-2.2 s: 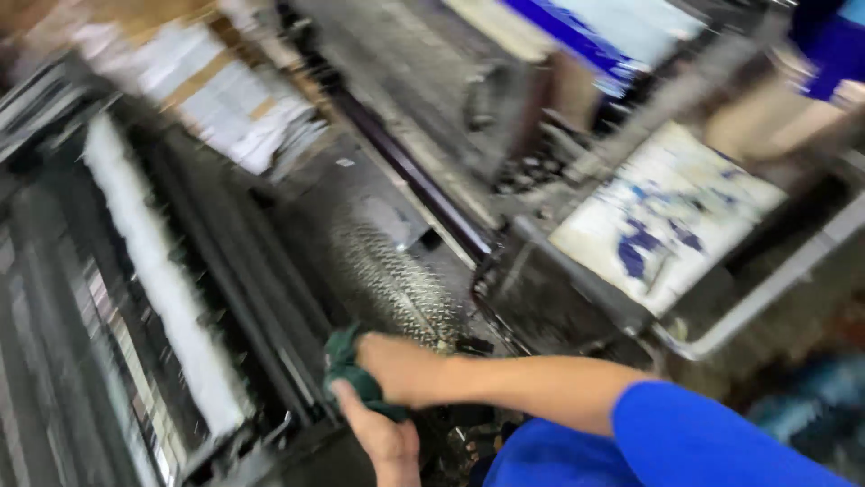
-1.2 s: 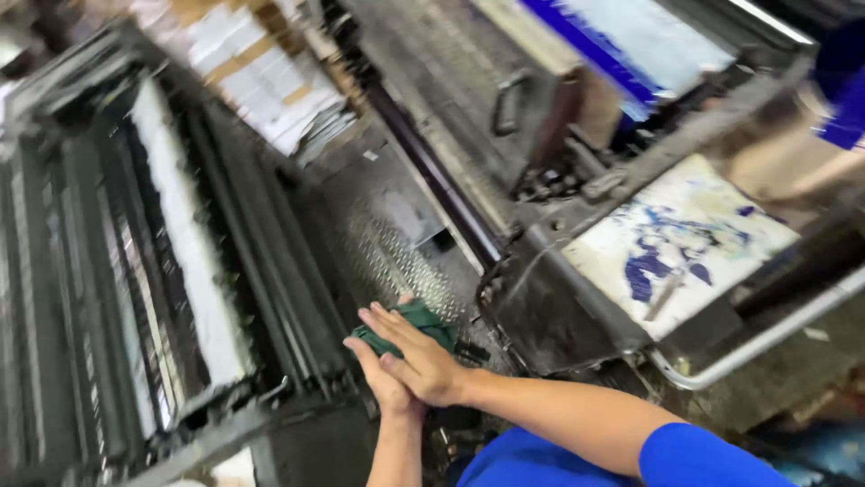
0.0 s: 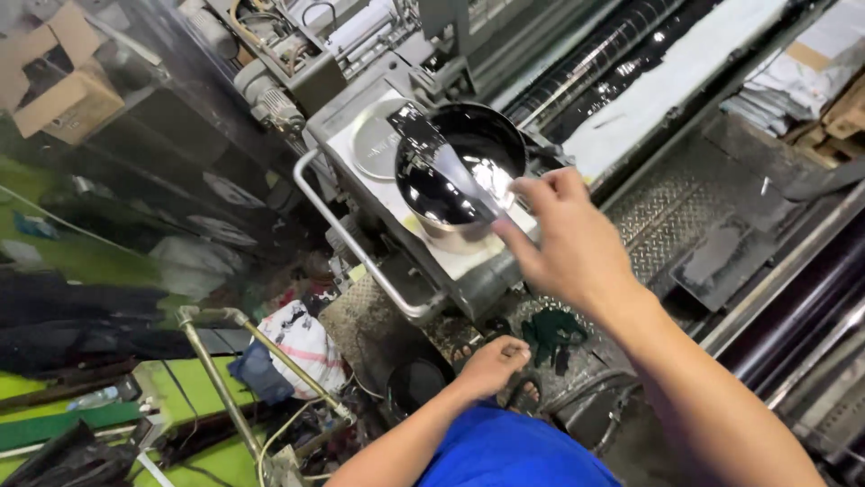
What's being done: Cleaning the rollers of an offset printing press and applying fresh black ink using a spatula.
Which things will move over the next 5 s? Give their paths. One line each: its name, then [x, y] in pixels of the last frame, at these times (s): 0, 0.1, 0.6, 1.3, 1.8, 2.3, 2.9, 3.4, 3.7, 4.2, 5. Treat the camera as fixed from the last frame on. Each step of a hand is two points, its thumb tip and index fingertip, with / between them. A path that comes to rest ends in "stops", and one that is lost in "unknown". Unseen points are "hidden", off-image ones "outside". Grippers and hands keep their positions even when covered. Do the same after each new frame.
metal ink spatula: [449, 165] [449, 164] [514, 120] [757, 265] [838, 277] outside outside outside outside outside outside
left hand: [528, 356]/[525, 351] [517, 348]/[516, 343] [497, 332]/[500, 327] [569, 319]/[569, 314] [643, 288]/[642, 291] [678, 184]/[685, 210] [744, 112]/[745, 132] [752, 86]/[748, 101] [725, 120]/[711, 137] [684, 252]/[676, 272] [639, 279]/[633, 290]
right hand: [504, 221]/[517, 184] [476, 223]/[491, 175] [544, 195]/[538, 166] [765, 334]/[741, 306] [856, 358]/[840, 326] outside outside outside outside outside outside

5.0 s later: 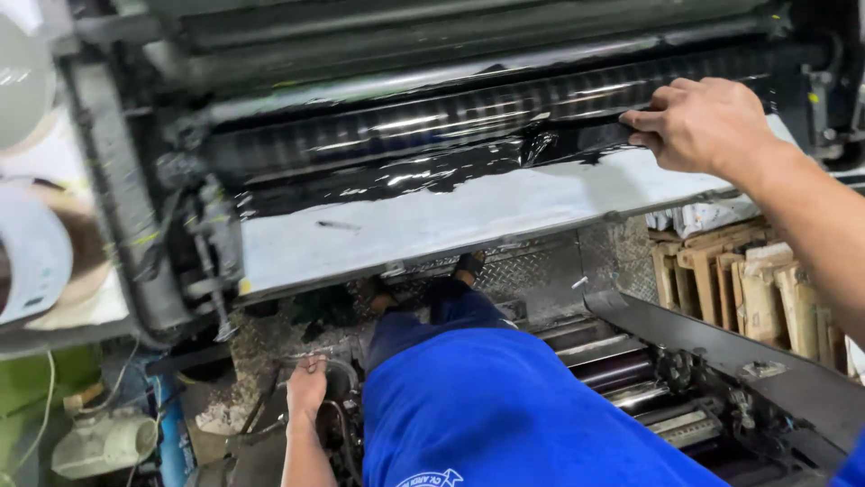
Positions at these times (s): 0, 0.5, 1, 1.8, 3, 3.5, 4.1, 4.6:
metal ink spatula: [595, 135] [392, 177] [216, 200] [429, 158] [770, 82] [739, 93] [491, 146] [242, 211]
left hand: [323, 357]/[319, 359] [276, 393]/[276, 396] [294, 410]/[295, 410] [296, 394]/[302, 393] [365, 365]/[370, 368] [345, 359]/[349, 365] [289, 382]/[294, 383] [297, 389]/[301, 388]
right hand: [636, 138]/[631, 121] [423, 184]/[422, 160] [215, 169]/[244, 164] [447, 128]/[458, 124] [833, 67]/[838, 65] [789, 91]/[791, 78] [531, 141]/[551, 129] [278, 182]/[298, 187]

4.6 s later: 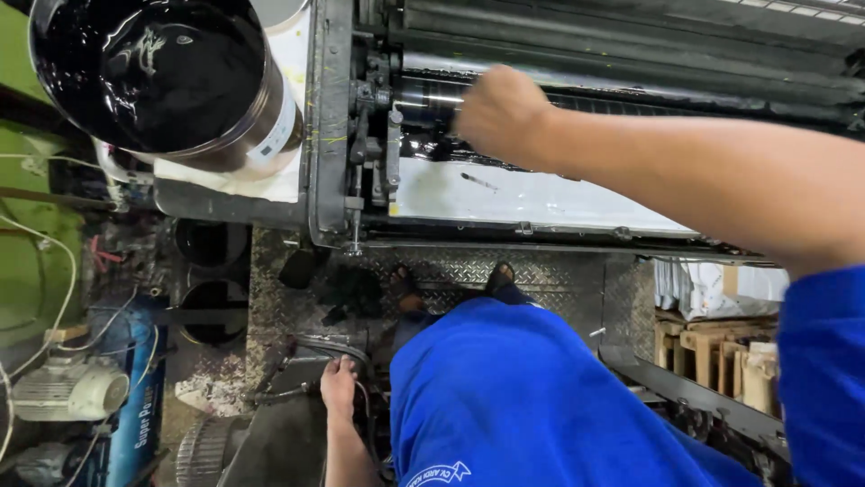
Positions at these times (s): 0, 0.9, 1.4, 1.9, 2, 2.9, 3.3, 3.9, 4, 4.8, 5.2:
metal ink spatula: [446, 143] [576, 108] [595, 100] [689, 113] [688, 122] outside [105, 12] outside outside [341, 82] [330, 134]
metal can of black ink: [165, 78] [165, 78] [165, 78] [165, 78] [165, 78] [195, 78] [212, 73] [252, 61] [261, 61] [264, 75] [268, 76]
left hand: [345, 355]/[347, 357] [373, 356]/[377, 359] [393, 347]/[395, 351] [386, 263]/[378, 251] [372, 223]/[351, 208] [269, 174]/[130, 197] [262, 172]/[89, 133] [296, 164]/[111, 103] [299, 165]/[118, 102] [310, 160]/[127, 122] [310, 157]/[129, 121]
right hand: [490, 126]/[505, 134] [609, 83]/[621, 78] [628, 72]/[648, 56] [712, 107]/[727, 106] [712, 115]/[726, 129] outside outside outside outside [370, 45]/[384, 45] [375, 129]/[386, 143]

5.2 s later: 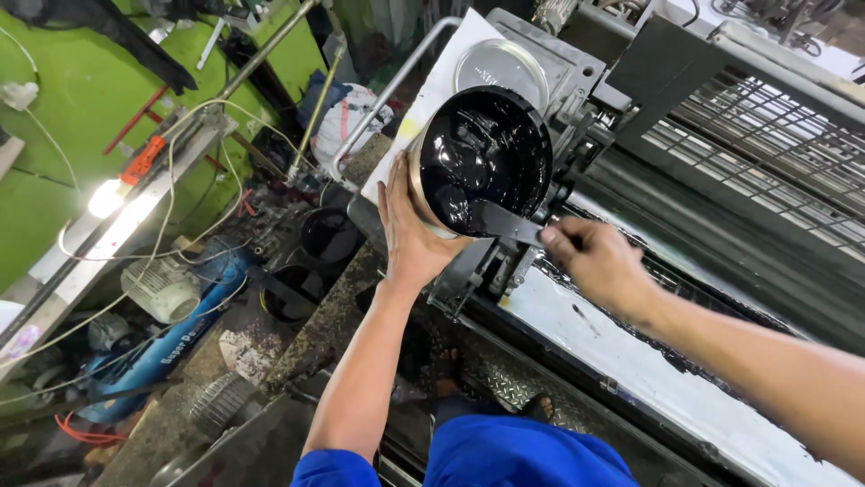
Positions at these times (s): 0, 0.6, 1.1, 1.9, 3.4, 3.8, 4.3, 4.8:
metal ink spatula: [507, 223] [519, 172] [516, 121] [515, 130] outside outside [774, 352] [779, 353]
metal can of black ink: [480, 164] [461, 148] [434, 150] [429, 152] [368, 187] [373, 196] [393, 175] [393, 154]
left hand: [483, 231]/[401, 159] [468, 223]/[389, 142] [458, 220]/[375, 164] [462, 219]/[380, 182] [405, 213]/[352, 197] [389, 222]/[365, 209] [438, 224]/[369, 200] [454, 217]/[374, 196]
right hand: [543, 237]/[543, 250] [560, 219]/[560, 219] [566, 144]/[582, 130] [552, 157]/[577, 143] outside outside [802, 334]/[805, 333] [830, 365]/[852, 379]

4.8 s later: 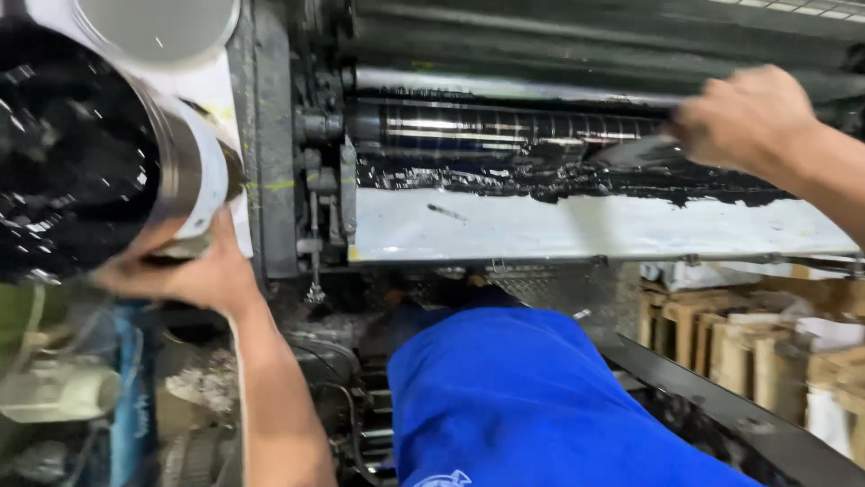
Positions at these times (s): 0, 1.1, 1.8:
metal ink spatula: [632, 152] [745, 174] [476, 172]
left hand: [228, 213]/[94, 260] [196, 310]/[176, 316] [94, 269]/[90, 276]
right hand: [677, 143]/[698, 144] [779, 183]/[794, 164] [498, 179]/[526, 166]

